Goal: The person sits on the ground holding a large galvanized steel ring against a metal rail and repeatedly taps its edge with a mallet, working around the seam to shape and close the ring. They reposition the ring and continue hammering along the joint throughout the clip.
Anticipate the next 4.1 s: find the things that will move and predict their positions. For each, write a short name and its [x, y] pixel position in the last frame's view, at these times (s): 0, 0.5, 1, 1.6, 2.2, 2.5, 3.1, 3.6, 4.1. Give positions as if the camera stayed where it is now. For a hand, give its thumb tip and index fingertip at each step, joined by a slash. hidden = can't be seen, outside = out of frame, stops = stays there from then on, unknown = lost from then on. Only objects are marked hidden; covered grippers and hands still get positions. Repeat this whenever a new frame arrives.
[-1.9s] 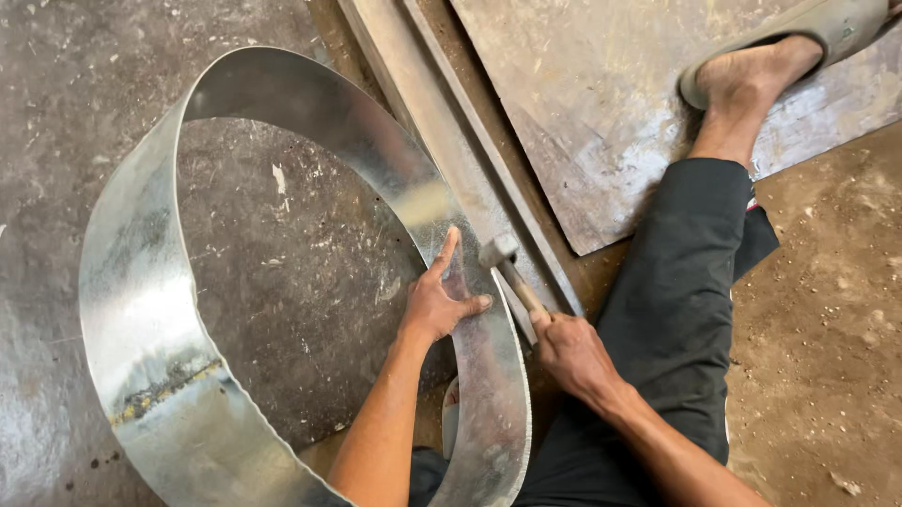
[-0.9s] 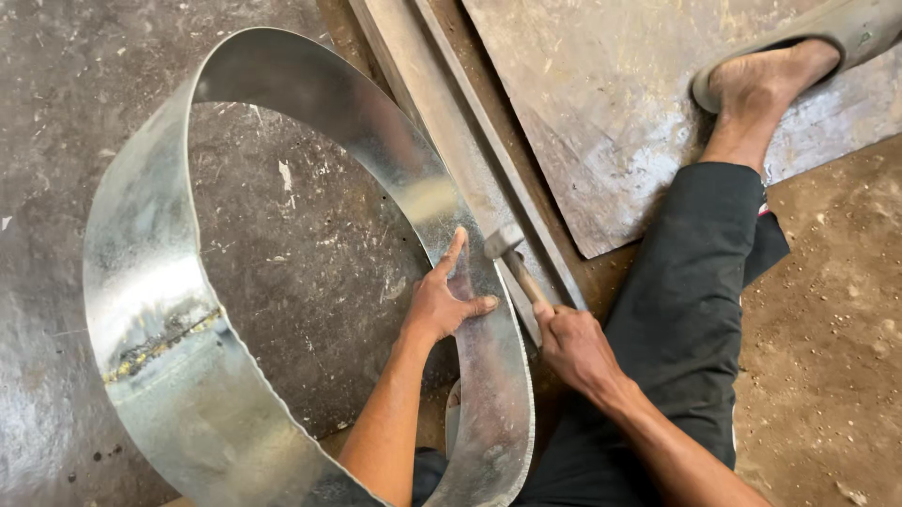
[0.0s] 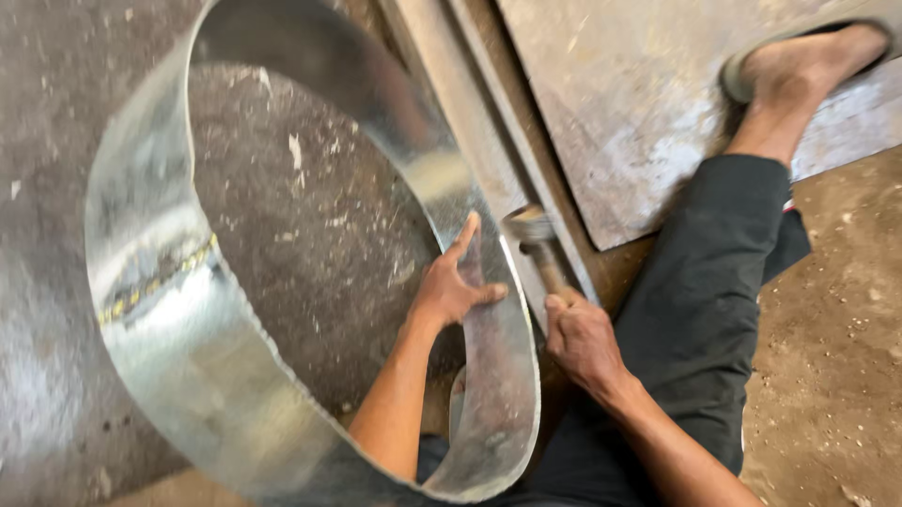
large galvanized steel ring: [190, 338] [191, 326] [187, 325] [194, 325] [196, 298] [200, 296] [222, 288] [167, 299] [177, 357]
wooden-handled metal hammer: [544, 261] [530, 253] [544, 254] [557, 247] [541, 236] [543, 227] [518, 236] [512, 242] [541, 291]
left hand: [505, 295]/[470, 212] [502, 295]/[468, 215] [502, 294]/[470, 218] [504, 293]/[472, 216] [499, 295]/[470, 220] [502, 297]/[470, 218] [500, 296]/[466, 220] [478, 251]/[430, 173] [503, 293]/[457, 209]
right hand: [549, 298]/[557, 321] [545, 290]/[549, 311] [547, 288]/[556, 310] [561, 275]/[561, 298] [550, 276]/[557, 304] [548, 264]/[558, 293] [532, 271]/[550, 297] [524, 275]/[541, 302] [554, 328]/[568, 356]

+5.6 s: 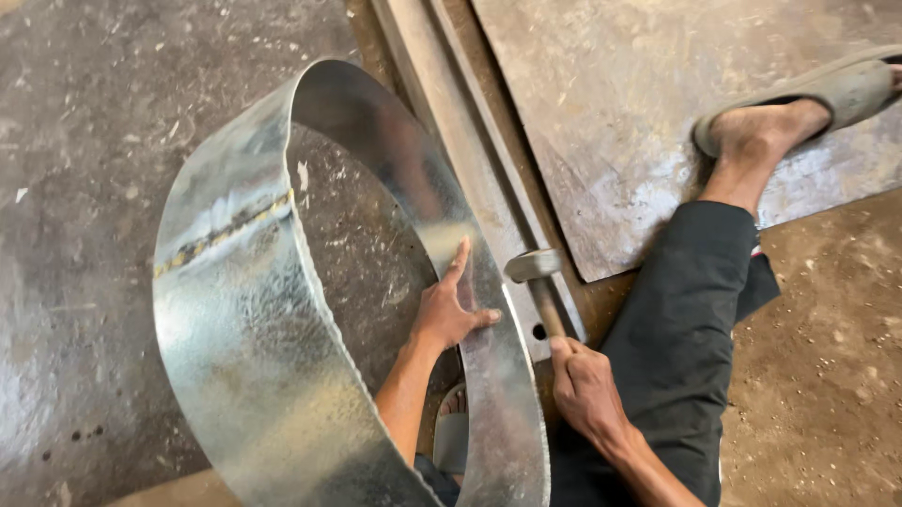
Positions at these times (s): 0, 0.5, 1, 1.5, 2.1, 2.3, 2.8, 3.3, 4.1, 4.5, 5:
large galvanized steel ring: [247, 331] [222, 323] [192, 321] [176, 323] [193, 329] [197, 325] [154, 305] [151, 304] [161, 314] [172, 314] [154, 317]
wooden-handled metal hammer: [545, 303] [537, 309] [547, 298] [521, 305] [540, 299] [530, 294] [526, 294] [533, 280] [533, 290] [517, 282] [529, 279]
right hand: [555, 341]/[558, 363] [540, 350]/[545, 363] [552, 336]/[555, 364] [532, 339]/[544, 366] [545, 334]/[543, 351] [540, 329]/[547, 356] [532, 328]/[542, 353] [540, 320]/[542, 345] [535, 321]/[542, 344] [528, 315]/[539, 343] [537, 310]/[538, 332]

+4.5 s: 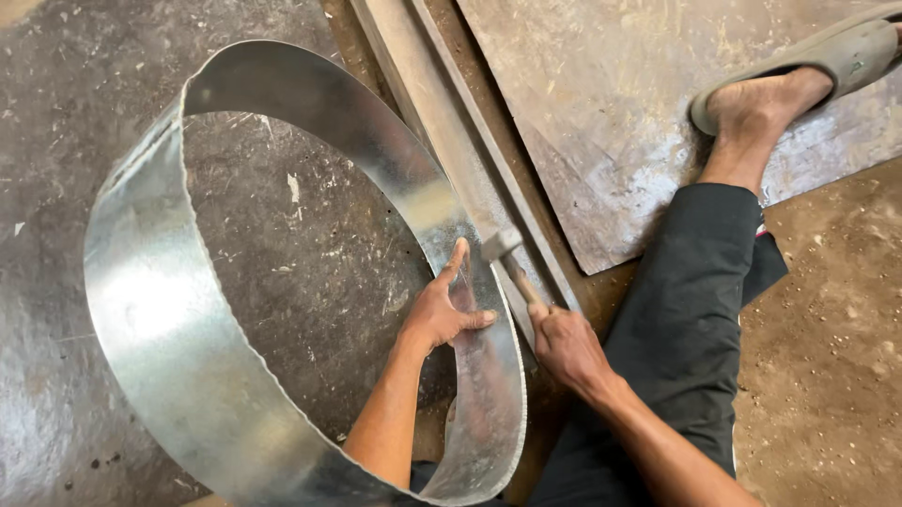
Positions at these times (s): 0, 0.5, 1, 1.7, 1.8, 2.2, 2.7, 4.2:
large galvanized steel ring: [176, 338] [159, 343] [144, 340] [150, 338] [143, 332] [164, 336] [171, 298] [142, 371]
wooden-handled metal hammer: [519, 277] [530, 274] [514, 270] [517, 262] [533, 261] [512, 273] [499, 269] [544, 308]
left hand: [494, 323]/[458, 239] [494, 324]/[458, 242] [491, 327]/[458, 244] [489, 327]/[456, 244] [489, 326]/[459, 248] [487, 326]/[455, 250] [474, 278]/[422, 208] [497, 316]/[451, 238]
right hand: [532, 310]/[545, 338] [541, 305]/[543, 326] [525, 306]/[539, 334] [526, 301]/[539, 327] [540, 296]/[544, 325] [524, 301]/[538, 324] [516, 299]/[533, 326] [552, 339]/[557, 360]

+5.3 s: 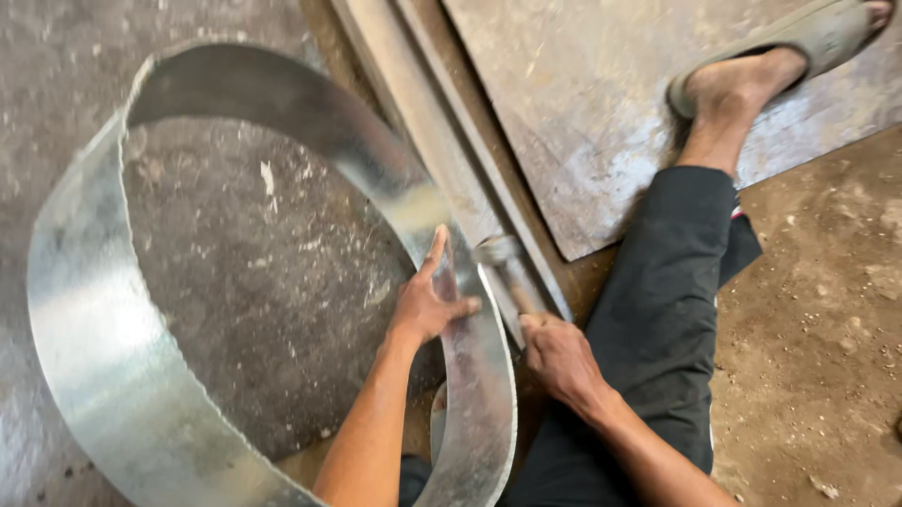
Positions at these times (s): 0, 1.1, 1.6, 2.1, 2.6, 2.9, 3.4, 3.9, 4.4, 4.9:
large galvanized steel ring: [113, 359] [119, 340] [125, 337] [130, 328] [126, 335] [129, 326] [129, 323] [126, 324] [129, 307] [137, 306]
wooden-handled metal hammer: [516, 284] [514, 268] [530, 269] [501, 258] [522, 260] [516, 256] [493, 254] [527, 241] [491, 246] [499, 247]
right hand: [527, 315]/[539, 342] [526, 303]/[532, 327] [527, 303]/[530, 324] [516, 294]/[528, 322] [519, 295]/[529, 322] [522, 288]/[528, 315] [507, 288]/[521, 315] [525, 276]/[525, 297] [505, 281]/[516, 303] [505, 275]/[517, 299]

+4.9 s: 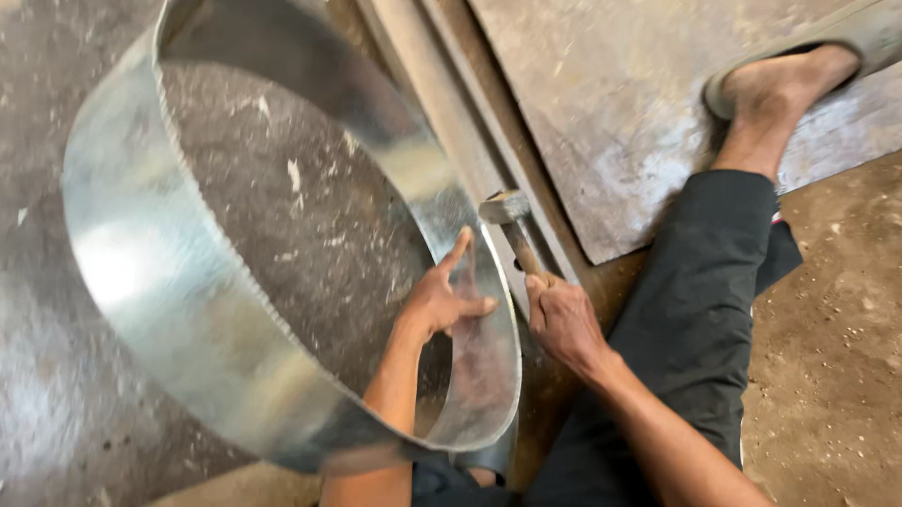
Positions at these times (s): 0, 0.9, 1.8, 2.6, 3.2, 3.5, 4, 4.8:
large galvanized steel ring: [169, 296] [140, 328] [128, 332] [154, 319] [164, 324] [167, 318] [173, 316] [162, 316]
wooden-handled metal hammer: [521, 246] [528, 283] [540, 297] [537, 277] [529, 276] [528, 281] [544, 269] [541, 273]
left hand: [490, 310]/[460, 235] [497, 297]/[448, 217] [499, 309]/[454, 227] [497, 308]/[453, 225] [497, 309]/[454, 226] stops
right hand: [526, 275]/[538, 300] [542, 316]/[564, 345] [548, 330]/[561, 359] [546, 319]/[552, 342] [542, 314]/[552, 338] [539, 315]/[551, 344] [551, 306]/[553, 326] [542, 305]/[547, 326]

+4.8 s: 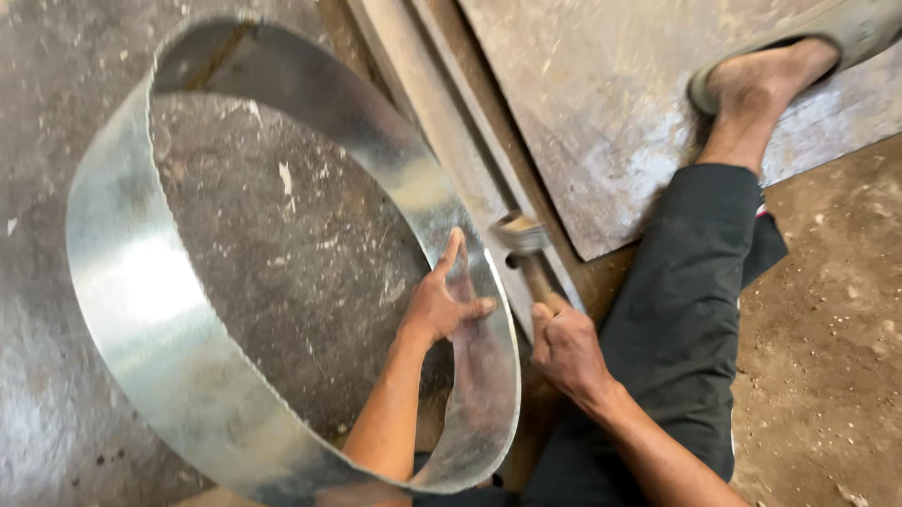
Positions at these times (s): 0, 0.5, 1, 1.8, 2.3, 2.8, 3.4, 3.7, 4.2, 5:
large galvanized steel ring: [155, 324] [162, 322] [150, 322] [141, 308] [147, 317] [157, 306] [170, 298] [156, 296] [186, 330] [143, 360]
wooden-handled metal hammer: [534, 272] [522, 256] [539, 262] [510, 253] [532, 245] [510, 245] [504, 249] [504, 250] [527, 290] [555, 296]
left hand: [493, 310]/[453, 229] [497, 313]/[455, 228] [486, 311]/[449, 239] [496, 306]/[459, 215] [493, 310]/[453, 233] [491, 311]/[453, 233] [485, 312]/[447, 237] [473, 258]/[417, 192] [492, 299]/[451, 221] [495, 305]/[452, 229]
right hand: [536, 303]/[541, 324] [535, 295]/[541, 320] [535, 296]/[542, 320] [524, 288]/[534, 312] [534, 280]/[540, 304] [524, 282]/[536, 308] [521, 280]/[534, 302] [513, 278]/[530, 307] [539, 324]/[563, 357] [556, 333]/[562, 359]

